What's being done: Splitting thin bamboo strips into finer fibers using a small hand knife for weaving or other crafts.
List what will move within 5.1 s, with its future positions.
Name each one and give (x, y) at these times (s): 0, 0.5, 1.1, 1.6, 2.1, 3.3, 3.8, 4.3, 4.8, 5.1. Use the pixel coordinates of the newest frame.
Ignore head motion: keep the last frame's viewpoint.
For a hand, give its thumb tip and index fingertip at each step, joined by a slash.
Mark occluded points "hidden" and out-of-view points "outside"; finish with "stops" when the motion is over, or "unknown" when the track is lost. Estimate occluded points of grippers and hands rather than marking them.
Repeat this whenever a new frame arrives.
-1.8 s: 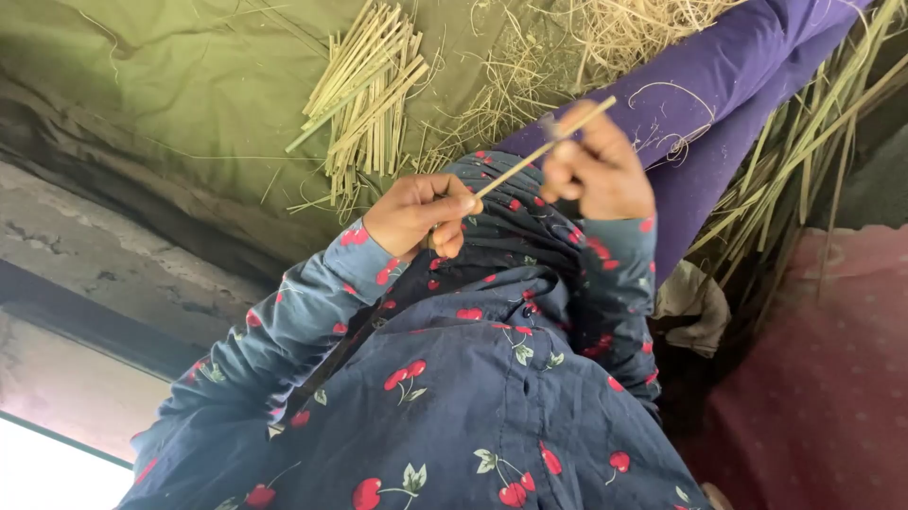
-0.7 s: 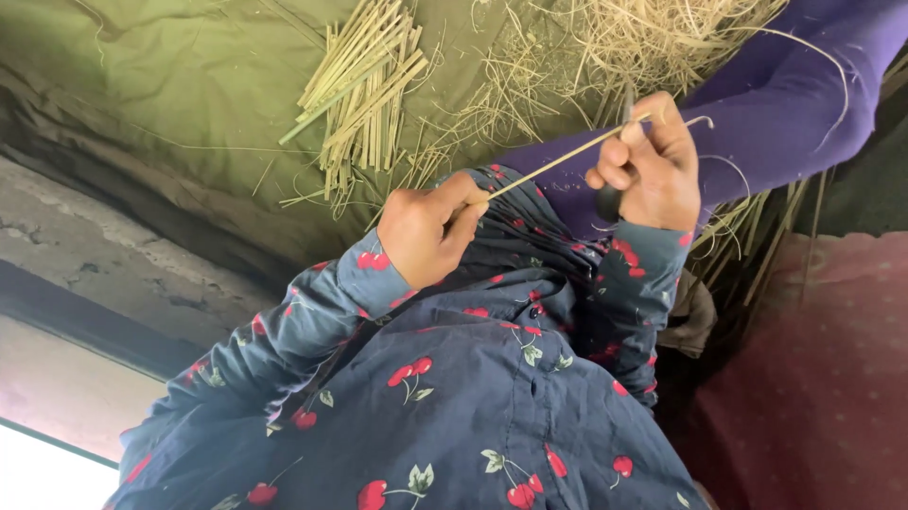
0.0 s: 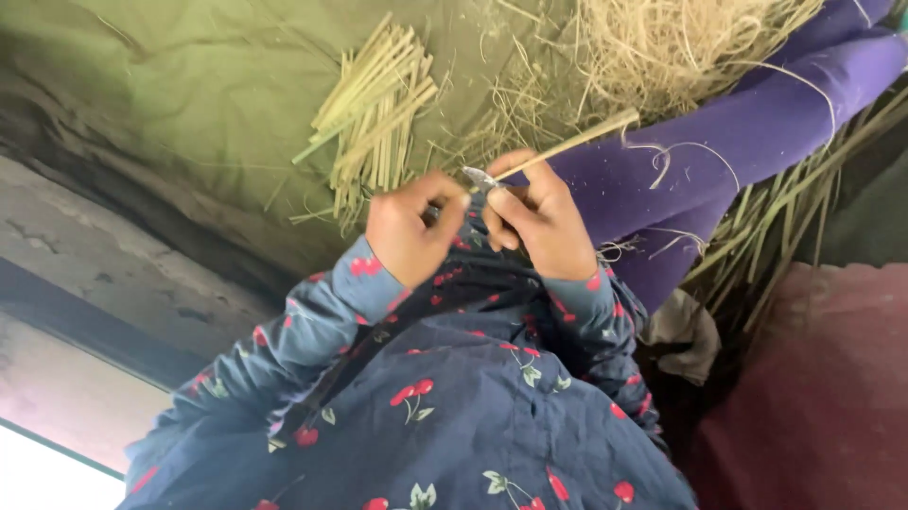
small curved knife with dark handle: (487, 184) (576, 151) (471, 203) (563, 180) (632, 202) (502, 181) (592, 206) (510, 222) (575, 167) (505, 180)
thin bamboo strip: (546, 153) (536, 168) (538, 155) (541, 190) (510, 143) (522, 170) (433, 141) (445, 257) (509, 175) (487, 145)
left hand: (453, 195)/(459, 200) (472, 206)/(471, 217) (463, 205)/(466, 220) (471, 229)/(501, 223) (443, 195)/(443, 229) (475, 206)/(474, 224) (460, 174)/(465, 166) (491, 197)/(499, 187) (474, 211)/(487, 218) (451, 174)/(475, 182)
right hand: (498, 195)/(488, 169) (572, 159)/(571, 140) (481, 207)/(471, 188) (567, 183)/(564, 169) (681, 141)/(661, 146) (510, 189)/(506, 170) (609, 148)/(605, 118) (505, 192)/(489, 161) (560, 146)/(575, 128) (513, 184)/(494, 160)

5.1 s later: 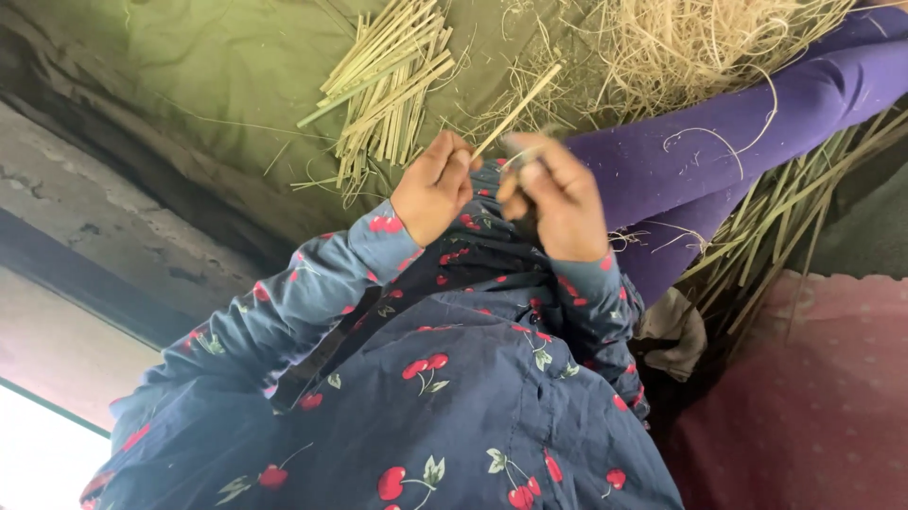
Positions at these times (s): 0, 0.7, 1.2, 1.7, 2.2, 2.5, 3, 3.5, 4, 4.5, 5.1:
small curved knife with dark handle: (522, 162) (638, 177) (559, 184) (556, 165) (576, 153) (582, 159) (548, 156) (503, 180) (577, 149) (582, 178) (542, 154)
thin bamboo strip: (504, 125) (531, 188) (530, 182) (525, 155) (542, 173) (525, 155) (530, 163) (530, 149) (536, 172) (527, 169) (496, 164)
left hand: (464, 151)/(486, 162) (493, 202)/(500, 215) (496, 195)/(498, 210) (489, 182)/(490, 192) (503, 189)/(495, 204) (483, 180)/(483, 192) (486, 182)/(494, 192) (489, 178)/(485, 190) (503, 192)/(493, 204) (491, 189)/(487, 198) (479, 177)/(498, 161)
right hand: (530, 167)/(513, 140) (652, 146)/(657, 120) (557, 180)/(550, 162) (558, 174)/(549, 145) (585, 155)/(587, 140) (590, 173)/(591, 124) (555, 164)/(550, 146) (518, 186)/(507, 158) (587, 152)/(587, 131) (598, 127)/(588, 100) (522, 163)/(549, 119)

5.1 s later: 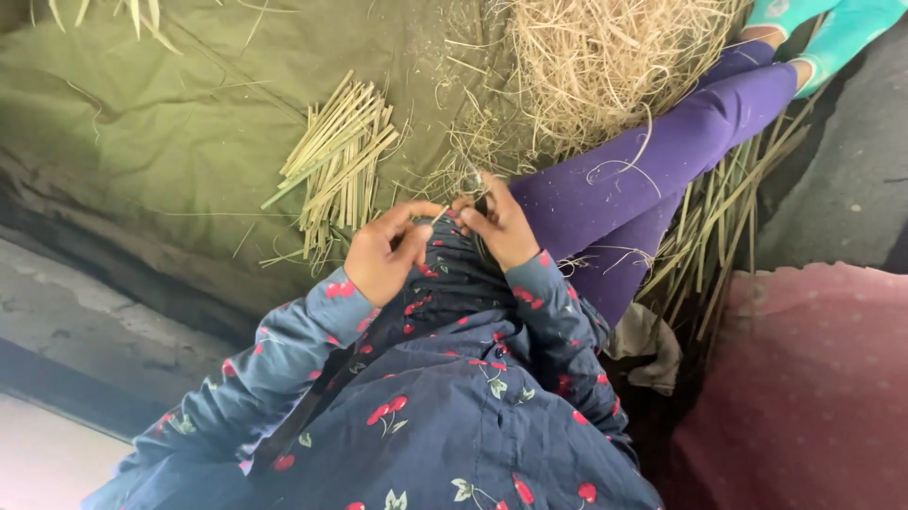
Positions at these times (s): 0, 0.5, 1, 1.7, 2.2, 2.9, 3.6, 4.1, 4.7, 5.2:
small curved knife with dark handle: (480, 201) (470, 211) (487, 245) (439, 228) (441, 225) (440, 227) (440, 228) (438, 232) (436, 234) (487, 216)
thin bamboo strip: (438, 217) (423, 210) (424, 215) (434, 217) (419, 214) (421, 216) (425, 213) (434, 212) (428, 219) hidden
left hand: (423, 230)/(436, 214) (418, 222)/(426, 201) (422, 221)/(430, 205) (431, 230)/(434, 247) (437, 226)/(434, 231) (435, 230)/(430, 218) (437, 230)/(431, 225) (425, 226)/(434, 230) (422, 228)/(428, 230) (437, 187)/(441, 184)
right hand: (464, 212)/(480, 172) (475, 219)/(477, 192) (499, 220)/(471, 196) (445, 248)/(442, 202) (448, 242)/(441, 206) (444, 242)/(441, 202) (446, 245)/(439, 202) (445, 249)/(448, 200) (443, 247)/(432, 202) (488, 216)/(494, 182)

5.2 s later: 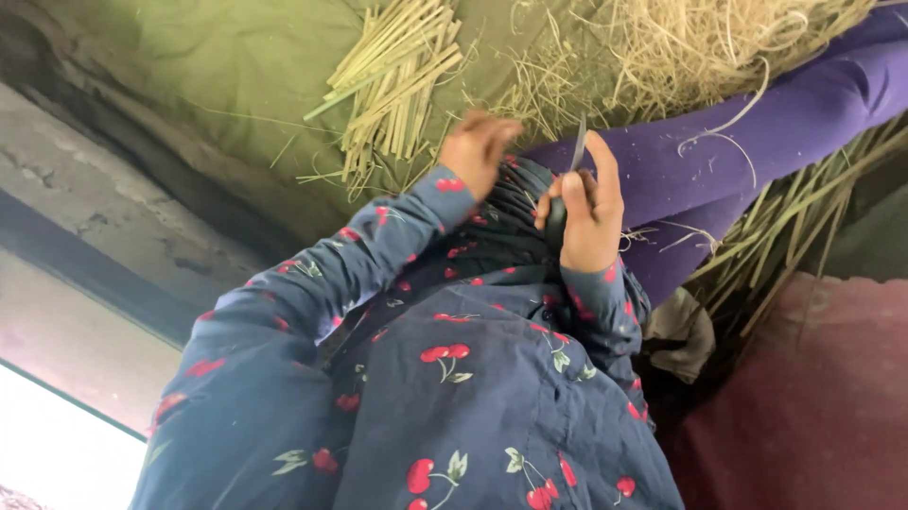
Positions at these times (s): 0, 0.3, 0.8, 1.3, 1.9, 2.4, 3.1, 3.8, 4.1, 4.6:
small curved knife with dark handle: (570, 176) (576, 180) (568, 174) (684, 153) (697, 174) (703, 184) (711, 186) (689, 170) (680, 185) (640, 178)
wide flat bamboo strip: hidden hidden hidden (593, 118) (624, 142) (646, 172) (647, 195) (659, 180) (653, 192) (584, 142)
left hand: (514, 130)/(519, 128) (451, 160)/(451, 148) (407, 91)/(401, 66) (559, 149)/(560, 156) (586, 168)/(588, 168) (601, 179)/(616, 173) (612, 204)/(621, 189) (618, 201)/(634, 192) (604, 207)/(602, 239) (588, 140)/(600, 160)
right hand: (572, 176)/(589, 138) (573, 168)/(583, 129) (559, 178)/(565, 135) (698, 145)/(671, 121) (705, 165)/(680, 164) (695, 145)/(683, 173) (708, 158)/(673, 191) (682, 166)/(642, 189) (726, 161)/(657, 181) (677, 159)/(615, 202)

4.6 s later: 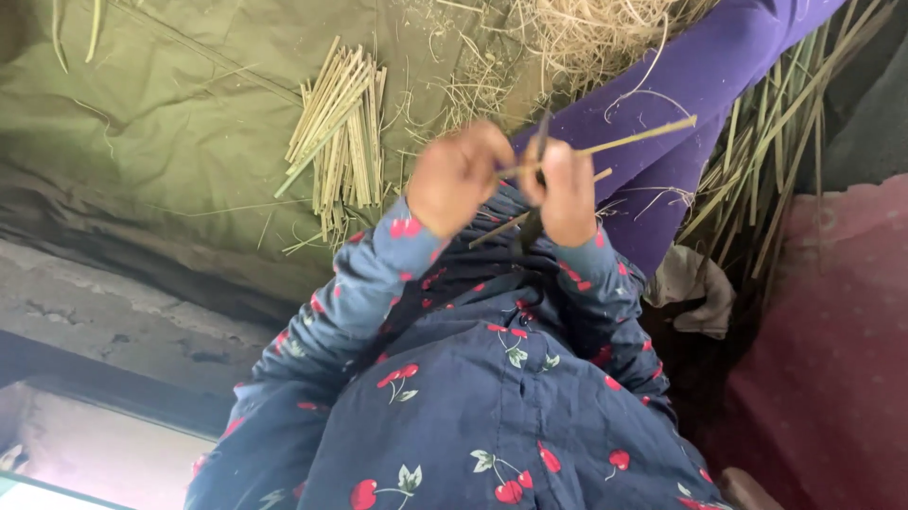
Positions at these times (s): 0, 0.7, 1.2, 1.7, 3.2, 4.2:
small curved knife with dark handle: (539, 167) (573, 158) (557, 159) (560, 159) (591, 132) (503, 190)
wide flat bamboo strip: (485, 153) (507, 123) (504, 107) (499, 98) stops
fine bamboo sliver: (602, 146) (617, 129) (569, 84) (545, 99) (567, 136) (577, 97)
left hand: (487, 150)/(507, 162) (506, 167)/(512, 161) (506, 164)/(507, 166) (503, 170)/(507, 178) (505, 200)/(515, 224) (489, 171)/(485, 198)
right hand: (558, 140)/(531, 195) (592, 126)/(556, 171) (518, 153)/(528, 135) (520, 156)/(525, 131) (586, 112)/(588, 112) (511, 187)/(496, 161)

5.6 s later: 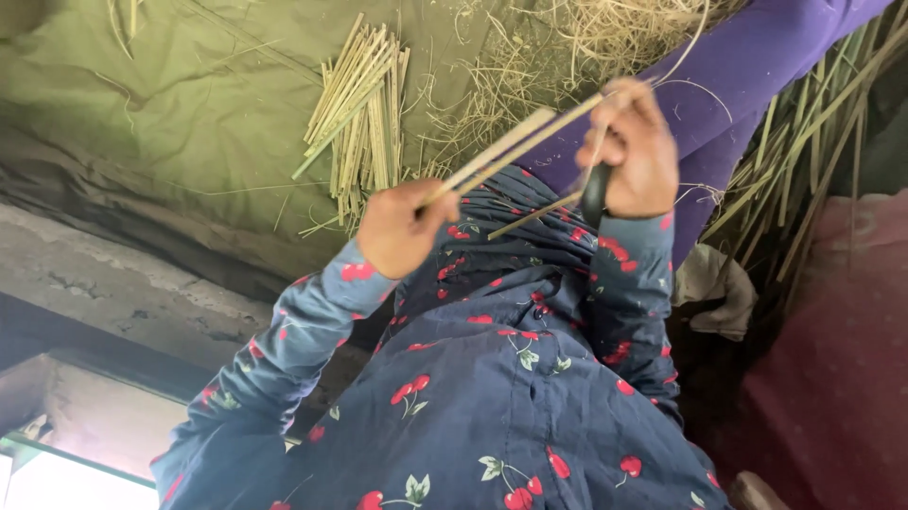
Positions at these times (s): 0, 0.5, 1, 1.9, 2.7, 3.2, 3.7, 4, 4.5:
small curved knife with dark handle: (602, 163) (467, 191) (570, 142) (487, 162) (501, 160) (491, 159) (606, 153) (462, 199) (548, 132)
wide flat bamboo strip: (485, 157) (456, 131) (482, 157) (458, 136) (429, 113) (450, 125) (439, 124) (429, 128) (451, 137)
fine bamboo sliver: (539, 137) (523, 121) (538, 141) (523, 133) (498, 96) (527, 128) (538, 126) (513, 127) (529, 145)
left hand: (446, 208)/(453, 215) (448, 189)/(453, 219) (461, 204)/(467, 233) (452, 197)/(458, 232) (438, 187)/(454, 218) (448, 202)/(448, 232) (451, 206)/(461, 225) (455, 206)/(449, 219) (461, 220)/(461, 236)
right hand: (620, 98)/(619, 86) (471, 193)/(455, 171) (569, 121)/(563, 104) (504, 166)/(491, 153) (504, 183)/(479, 149) (500, 171)/(483, 153) (622, 124)/(596, 91) (470, 205)/(451, 187) (542, 141)/(533, 124)

